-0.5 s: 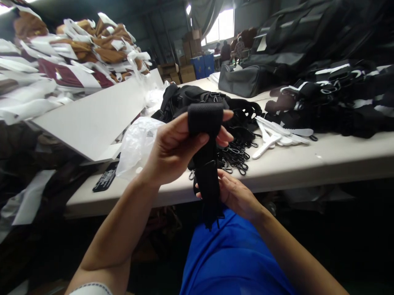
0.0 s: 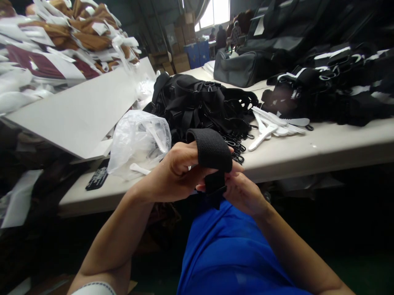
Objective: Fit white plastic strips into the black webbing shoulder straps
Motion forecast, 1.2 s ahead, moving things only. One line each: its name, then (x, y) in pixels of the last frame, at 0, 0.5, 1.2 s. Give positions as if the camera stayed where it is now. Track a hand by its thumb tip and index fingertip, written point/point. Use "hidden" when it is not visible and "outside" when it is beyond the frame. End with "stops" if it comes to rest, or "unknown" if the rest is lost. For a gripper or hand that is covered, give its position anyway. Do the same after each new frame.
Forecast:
black webbing shoulder strap: (213, 162) (218, 162) (222, 173)
left hand: (216, 167)/(238, 172) (179, 135)/(176, 125) (210, 165)/(217, 160)
right hand: (231, 173)/(207, 171) (230, 196)/(217, 179) (227, 189)/(224, 187)

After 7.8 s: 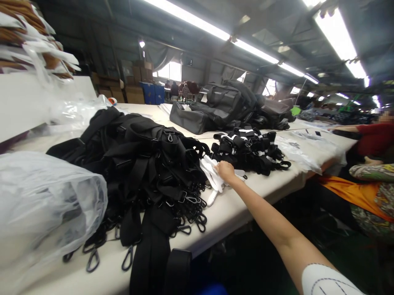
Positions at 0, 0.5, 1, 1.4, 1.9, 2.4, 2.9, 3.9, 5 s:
black webbing shoulder strap: hidden hidden (187, 212) (208, 175) (213, 177) (190, 165) (207, 255) (199, 279) outside
white serrated plastic strip: hidden hidden (223, 162) (222, 166) (233, 149) (246, 155) (235, 222) (195, 293) outside
right hand: (214, 166)/(218, 167) (212, 167)/(216, 171) (212, 167)/(214, 173) (214, 172)/(213, 175) (228, 151)/(222, 153) (241, 159)/(240, 162) (222, 227)/(219, 227) outside outside

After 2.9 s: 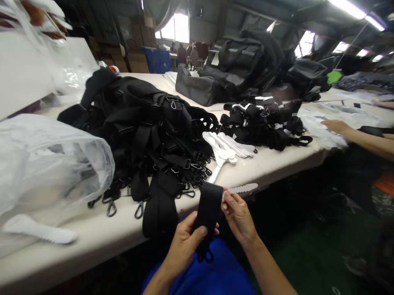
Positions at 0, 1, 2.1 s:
black webbing shoulder strap: (208, 215) (200, 231) (192, 282)
white serrated plastic strip: (239, 190) (197, 240) (198, 265)
left hand: (208, 225)/(212, 221) (196, 249)/(198, 247) (192, 250)/(195, 260)
right hand: (225, 194)/(222, 193) (209, 260)/(202, 249) (195, 256)/(198, 262)

